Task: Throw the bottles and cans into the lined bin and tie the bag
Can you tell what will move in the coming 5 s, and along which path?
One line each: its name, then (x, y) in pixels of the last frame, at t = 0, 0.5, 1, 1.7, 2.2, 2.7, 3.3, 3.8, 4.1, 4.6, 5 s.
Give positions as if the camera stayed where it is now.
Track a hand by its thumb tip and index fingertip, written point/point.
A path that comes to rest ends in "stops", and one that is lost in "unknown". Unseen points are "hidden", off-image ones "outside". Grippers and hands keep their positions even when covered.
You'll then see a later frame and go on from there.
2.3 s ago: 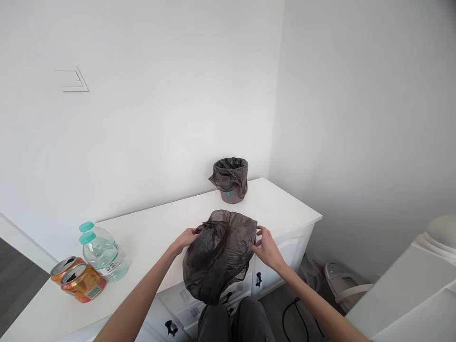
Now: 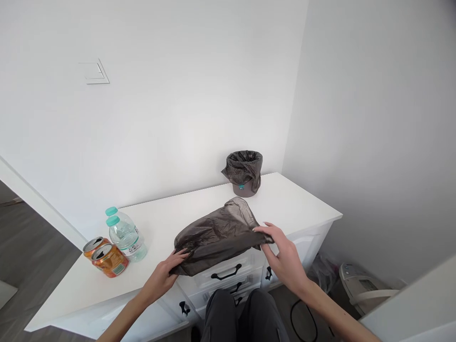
spare dark plastic bag: (219, 237) (219, 242) (220, 242) (214, 254) (231, 241) (229, 240) (229, 232) (230, 231) (231, 234) (259, 216) (266, 210)
left hand: (174, 273)/(191, 260) (178, 255)/(179, 237) (190, 269)/(195, 247) (162, 276)/(177, 273) (216, 276)/(222, 245) (213, 253)/(218, 250) (229, 244)/(232, 231) (223, 247)/(225, 229) (199, 246)/(201, 230) (195, 244)/(196, 232) (197, 242)/(198, 229)
right hand: (265, 241)/(254, 232) (239, 208)/(238, 204) (209, 250)/(210, 235) (216, 293)/(212, 248) (235, 229)/(240, 221) (241, 249)/(235, 247) (236, 228)/(230, 219) (228, 237)/(226, 225) (247, 228)/(252, 222) (271, 211)/(271, 208) (255, 216)/(258, 207)

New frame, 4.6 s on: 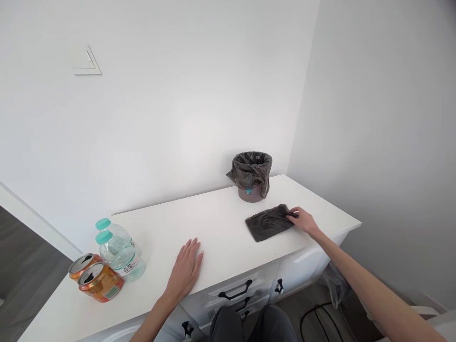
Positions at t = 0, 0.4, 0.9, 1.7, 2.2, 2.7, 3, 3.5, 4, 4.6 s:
spare dark plastic bag: (270, 222) (278, 217) stops
small brown bin: (252, 182) (252, 182) (251, 184) (217, 220) stops
dark bin liner bag: (251, 169) (251, 169) (248, 170) (212, 203) stops
clear bottle with teal cap: (122, 256) (122, 256) (122, 256) (122, 256) (122, 256) (127, 263) (132, 198) (202, 193) hidden hidden
left hand: (201, 256)/(202, 243) (203, 254)/(204, 239) (202, 258)/(202, 244) (193, 280)/(195, 265) (92, 249)/(89, 231) (116, 253)/(115, 237) (97, 199)/(87, 178) (208, 185)/(203, 178) (208, 192)/(205, 184) (139, 233)/(137, 215)
right hand: (284, 217)/(285, 214) (268, 223)/(269, 213) (249, 184)/(248, 181) (220, 218)/(215, 215) (251, 237)/(249, 237) (254, 247)/(251, 246) (255, 247)/(251, 246) (256, 244)/(252, 244) (255, 244)/(251, 244) (253, 238)/(252, 236)

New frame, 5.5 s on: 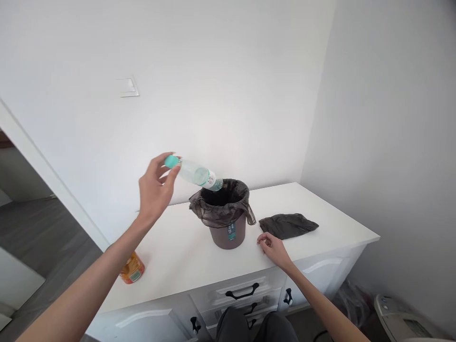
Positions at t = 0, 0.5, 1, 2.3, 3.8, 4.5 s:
clear bottle with teal cap: (195, 174) (233, 194) hidden hidden hidden hidden
orange drink can: (131, 269) (131, 269) (131, 269) (211, 179) (227, 203) hidden
orange drink can: (118, 254) (118, 254) (118, 254) (118, 254) (138, 210) (204, 222)
left hand: (181, 168)/(175, 155) (242, 192)/(240, 191) (136, 219)/(133, 213) (218, 176)/(212, 164) (133, 215)/(120, 204) (216, 180)/(208, 178)

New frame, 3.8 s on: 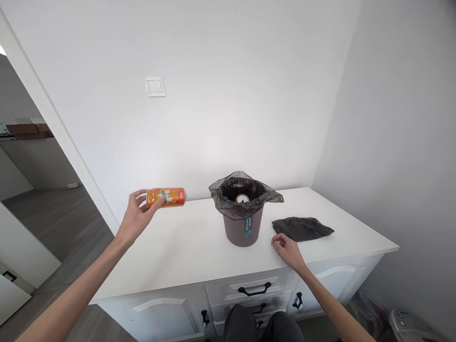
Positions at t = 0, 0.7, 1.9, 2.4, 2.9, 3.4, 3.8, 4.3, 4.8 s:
dark bin liner bag: (242, 195) (242, 195) (229, 208) (230, 198) (231, 202) (228, 209) (229, 203) stops
orange drink can: (166, 198) (227, 213) (227, 213) (227, 213) (227, 213) (227, 213) (227, 213) (227, 213) hidden
left hand: (165, 201)/(151, 191) (237, 175)/(228, 174) (200, 213)/(197, 212) (186, 182)/(181, 175) (174, 182)/(169, 175) (184, 225)/(187, 215) (202, 185)/(212, 183) (193, 180)/(192, 180) (227, 182)/(227, 174)
right hand: (276, 242)/(273, 243) (280, 236)/(277, 237) (255, 187)/(261, 183) (276, 180)/(284, 178) (294, 187)/(303, 184) (283, 230)/(281, 225) (261, 189)/(254, 193) (279, 168)/(274, 175) (222, 181)/(218, 186)

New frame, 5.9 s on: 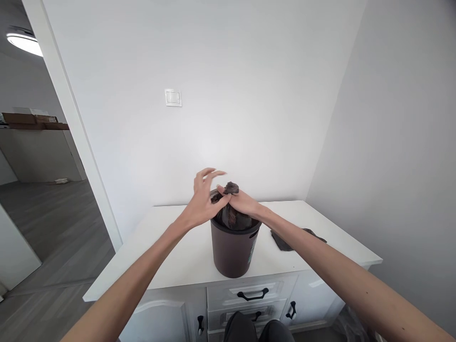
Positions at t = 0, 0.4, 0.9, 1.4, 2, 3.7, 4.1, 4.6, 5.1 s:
spare dark plastic bag: (292, 239) (292, 239) (292, 239) (292, 239) (292, 239) (292, 239) (292, 239) (307, 230) (305, 263)
small brown bin: (234, 245) (234, 245) (234, 245) (234, 245) (234, 245) (235, 233) (230, 219) (233, 215) (230, 217)
dark bin liner bag: (234, 209) (240, 205) (243, 209) (243, 209) (237, 211) hidden (288, 210) (283, 212) (283, 212)
left hand: (230, 199)/(227, 182) (240, 203)/(232, 191) (238, 193)/(241, 201) (236, 192)/(244, 205) (231, 185)/(233, 191) (235, 238)/(229, 229) (234, 222)/(228, 216) (236, 218)/(232, 211) (249, 251)/(249, 239)
right hand: (218, 193)/(218, 202) (232, 176)/(232, 193) (246, 190)/(247, 201) (245, 187)/(248, 189) (247, 198)/(245, 200) unknown

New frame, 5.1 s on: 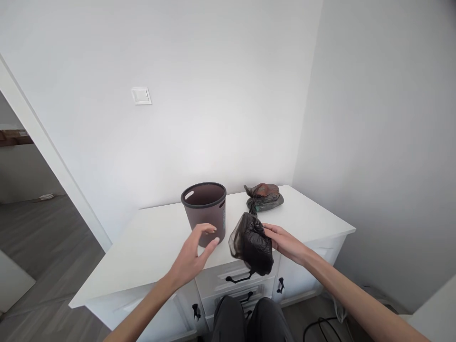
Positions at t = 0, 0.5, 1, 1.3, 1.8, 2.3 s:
spare dark plastic bag: (252, 244) (211, 259) (191, 262) (163, 258) (126, 285) (181, 254)
left hand: (215, 241)/(216, 230) (209, 236)/(197, 255) (182, 240)/(177, 254) (143, 237)/(152, 234) (137, 237)/(139, 230) (128, 230)/(124, 215)
right hand: (259, 227)/(253, 235) (231, 240)/(239, 223) (212, 249)/(217, 243) (213, 246)/(212, 238) (170, 246)/(180, 235) (226, 256)/(225, 241)

